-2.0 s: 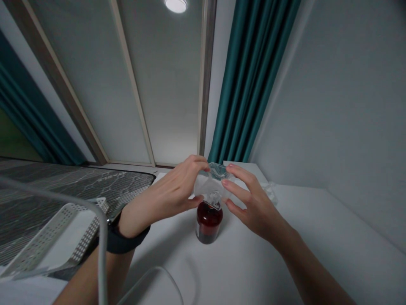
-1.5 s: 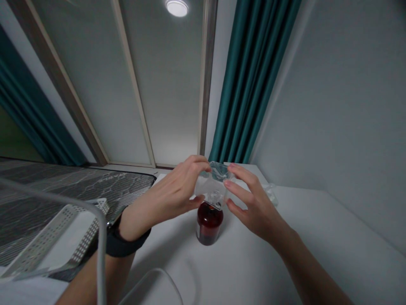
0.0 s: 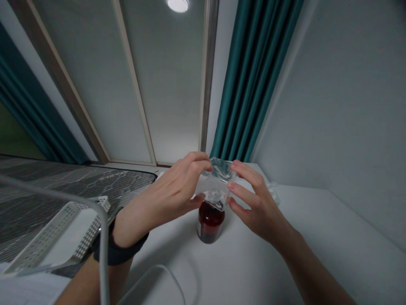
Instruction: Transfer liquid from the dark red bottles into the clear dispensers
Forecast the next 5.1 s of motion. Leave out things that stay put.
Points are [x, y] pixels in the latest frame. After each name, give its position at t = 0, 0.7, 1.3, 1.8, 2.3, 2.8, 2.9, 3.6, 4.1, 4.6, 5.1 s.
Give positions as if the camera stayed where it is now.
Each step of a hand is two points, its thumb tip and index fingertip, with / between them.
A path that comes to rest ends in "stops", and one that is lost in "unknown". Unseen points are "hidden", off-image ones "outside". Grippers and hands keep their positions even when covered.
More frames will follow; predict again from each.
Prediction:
clear square dispenser bottle: [217, 180] [217, 180] [217, 180] [218, 180] [217, 182] [215, 186] [215, 187] [227, 185] [236, 206] [235, 212] [236, 212]
left hand: [205, 190]/[214, 176] [204, 190]/[214, 174] [204, 188]/[214, 173] [203, 188]/[213, 172] [204, 189]/[213, 176] [203, 193]/[215, 172] [205, 194]/[216, 172] [204, 188]/[210, 169] [179, 201]/[183, 201] [177, 204]/[180, 200] [179, 205]/[181, 200]
right hand: [233, 194]/[224, 189] [231, 194]/[223, 189] [232, 194]/[223, 191] [231, 194]/[222, 191] [233, 193]/[223, 186] [229, 196]/[223, 177] [227, 197]/[222, 176] [229, 199]/[236, 178] [239, 207]/[241, 196] [241, 206]/[239, 200] [243, 205]/[241, 197]

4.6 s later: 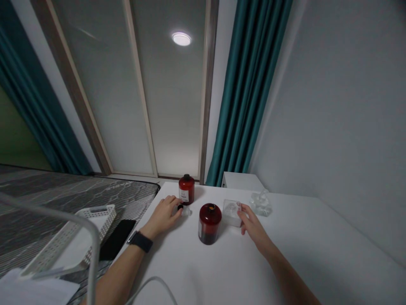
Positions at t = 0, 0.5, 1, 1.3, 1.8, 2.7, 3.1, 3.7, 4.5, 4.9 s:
small black bottle cap: [180, 207] [180, 207] [180, 207] [185, 207] [183, 211] [195, 210] [216, 228] [223, 220] [209, 206] [210, 207]
left hand: [182, 209]/[184, 205] [183, 210]/[185, 206] [184, 211]/[188, 205] [181, 208]/[185, 211] [183, 208]/[184, 214] [193, 214]/[198, 207] [210, 235]/[214, 226] [205, 226]/[208, 214] [203, 222]/[208, 211] [203, 222]/[208, 210]
right hand: [238, 210]/[236, 205] [239, 209]/[238, 203] [240, 210]/[241, 201] [241, 210]/[243, 199] [241, 209]/[243, 200] [241, 216]/[235, 209] [222, 235]/[217, 228] [225, 225]/[228, 223] [214, 211]/[209, 206] [215, 213]/[209, 204]

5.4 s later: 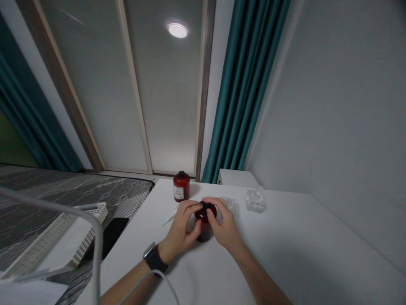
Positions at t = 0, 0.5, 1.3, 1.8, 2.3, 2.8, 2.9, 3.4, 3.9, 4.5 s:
left hand: [198, 219]/[204, 208] [198, 219]/[204, 208] [198, 219]/[203, 208] [198, 219]/[204, 207] [198, 219]/[204, 206] [198, 219]/[204, 205] [198, 219]/[204, 205] [199, 214]/[204, 205] [209, 206]/[211, 204] [209, 206]/[204, 205]
right hand: [210, 209]/[204, 202] [207, 206]/[204, 204] [207, 207]/[204, 205] [210, 208]/[207, 202] [209, 213]/[209, 201] [209, 214]/[209, 198] [209, 214]/[210, 198] [208, 219]/[212, 199] [207, 222]/[214, 196] [206, 223]/[212, 196]

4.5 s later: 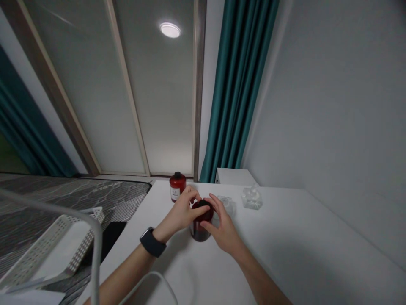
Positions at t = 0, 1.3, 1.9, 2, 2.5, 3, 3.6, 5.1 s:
clear square dispenser bottle: [228, 207] [228, 207] [228, 207] [228, 207] [228, 207] [222, 209] [210, 222] [210, 223]
dark red bottle with white label: [201, 221] [195, 217] [199, 196] stops
small black bottle cap: [202, 203] [197, 200] [200, 181] stops
clear pump head with tube: hidden hidden hidden hidden hidden [175, 210] [191, 210] [226, 207]
left hand: [205, 206]/[199, 205] [186, 201]/[187, 203] [179, 201]/[182, 204] [183, 206]/[185, 209] [173, 199]/[175, 203] [175, 215]/[172, 212] [189, 214]/[192, 209] [204, 234]/[205, 208]
right hand: [203, 223]/[208, 195] [198, 204]/[195, 200] [202, 182]/[198, 180] [202, 182]/[198, 179] [220, 204]/[220, 189] [222, 212]/[229, 192] [207, 230]/[212, 199] [227, 210]/[224, 200]

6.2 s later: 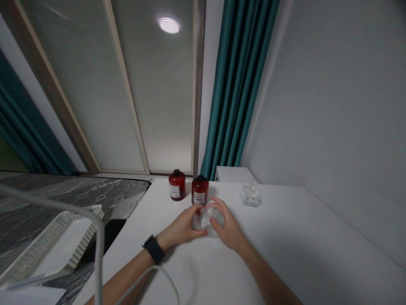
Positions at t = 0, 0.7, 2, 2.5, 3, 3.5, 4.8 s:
clear square dispenser bottle: [208, 223] [208, 223] [207, 223] [208, 224] [207, 223] [207, 223] [196, 215]
clear pump head with tube: [210, 210] [211, 210] [211, 210] [210, 210] [209, 210] [209, 211] [197, 202]
left hand: [204, 234]/[206, 210] [205, 234]/[206, 210] [205, 234]/[206, 210] [204, 234]/[205, 210] [204, 233]/[205, 209] [205, 233]/[205, 210] [194, 220]/[194, 202]
right hand: [211, 217]/[210, 199] [219, 221]/[215, 195] [217, 221]/[214, 195] [213, 219]/[212, 196] [211, 216]/[210, 196] [209, 216]/[209, 196] [214, 211]/[212, 200]

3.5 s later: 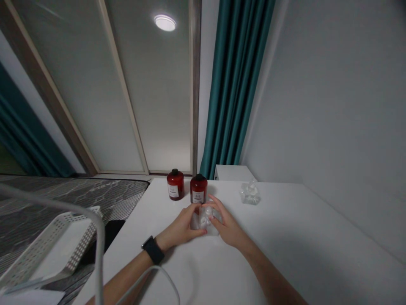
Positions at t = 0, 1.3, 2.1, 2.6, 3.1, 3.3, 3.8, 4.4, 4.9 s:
clear square dispenser bottle: [206, 222] [194, 214] [154, 210] [160, 206] stops
clear pump head with tube: [207, 210] [196, 202] [163, 200] [157, 197] stops
dark red bottle with white label: [175, 185] [175, 185] [175, 185] [175, 185] [175, 185] [174, 182] [189, 208] [204, 219] [202, 219]
left hand: [205, 232]/[204, 209] [193, 219]/[193, 201] [157, 213]/[161, 195] [156, 197]/[152, 183] [179, 184]/[175, 172] [179, 179]/[174, 168] [196, 217]/[189, 191] [203, 230]/[207, 205] [206, 229]/[206, 205]
right hand: [208, 215]/[208, 195] [214, 210]/[211, 199] [210, 217]/[203, 209] [211, 216]/[204, 209] [214, 215]/[206, 207] [214, 214]/[206, 207] [217, 208]/[210, 202] [210, 218]/[210, 214] [213, 221]/[205, 220]

